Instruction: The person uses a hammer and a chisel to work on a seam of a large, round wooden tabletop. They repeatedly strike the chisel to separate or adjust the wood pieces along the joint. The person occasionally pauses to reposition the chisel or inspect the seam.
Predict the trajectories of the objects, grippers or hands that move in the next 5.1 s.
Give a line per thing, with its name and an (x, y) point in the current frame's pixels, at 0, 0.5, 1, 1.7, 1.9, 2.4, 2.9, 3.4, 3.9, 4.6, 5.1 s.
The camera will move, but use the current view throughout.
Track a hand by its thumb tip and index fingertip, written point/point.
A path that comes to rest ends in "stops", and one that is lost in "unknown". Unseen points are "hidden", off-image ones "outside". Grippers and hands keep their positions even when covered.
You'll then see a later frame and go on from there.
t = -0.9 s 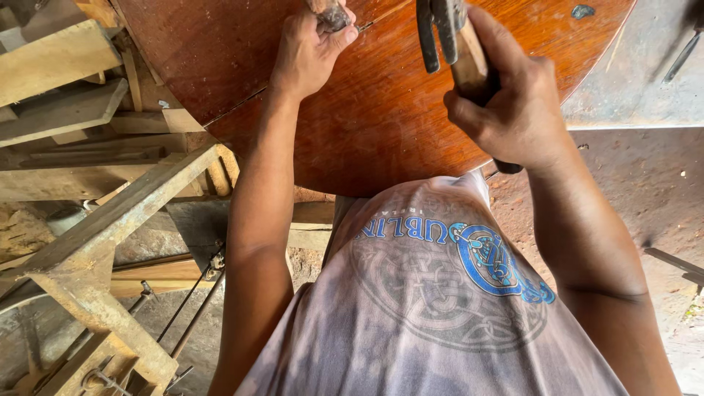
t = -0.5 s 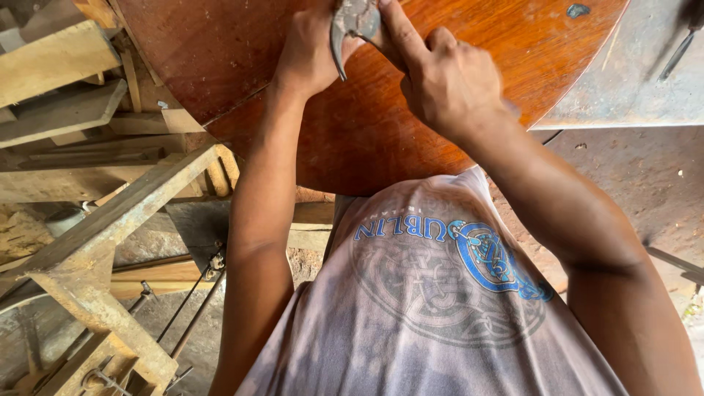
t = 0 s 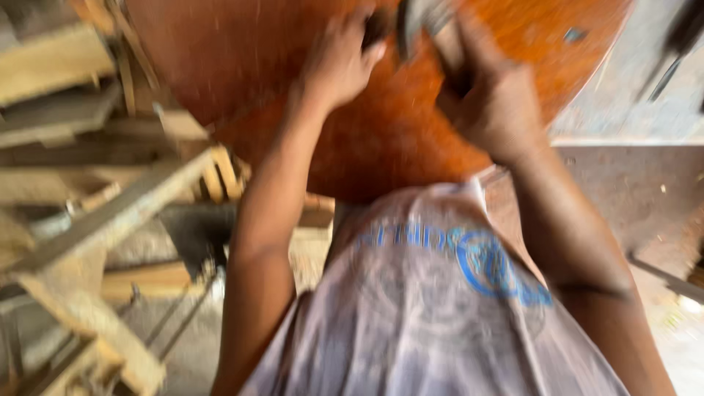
claw hammer with wooden handle: (449, 53) (488, 76) (483, 64) (413, 53) (511, 73) (510, 97) (522, 70) (466, 48) (508, 72) (501, 97) (516, 69)
wood-handled chisel: (374, 25) (338, 19) (347, 28) (362, 25) (279, 16) (366, 15) (374, 20) (381, 21) (379, 28) (365, 11) (372, 14)
left hand: (380, 49)/(369, 25) (364, 30)/(356, 23) (367, 41)/(356, 34) (381, 45)/(372, 24) (324, 32)/(323, 23) (388, 21)/(377, 15) (392, 30)/(381, 12) (399, 39)/(392, 0) (393, 39)/(387, 12) (384, 13)/(375, 3) (390, 25)/(382, 9)
right hand: (448, 87)/(463, 10) (469, 108)/(489, 36) (459, 93)/(485, 15) (433, 87)/(420, 7) (498, 103)/(527, 31) (492, 125)/(524, 59) (505, 97)/(535, 19) (460, 83)/(464, 13) (495, 100)/(522, 35) (487, 122)/(513, 62) (499, 99)/(528, 29)

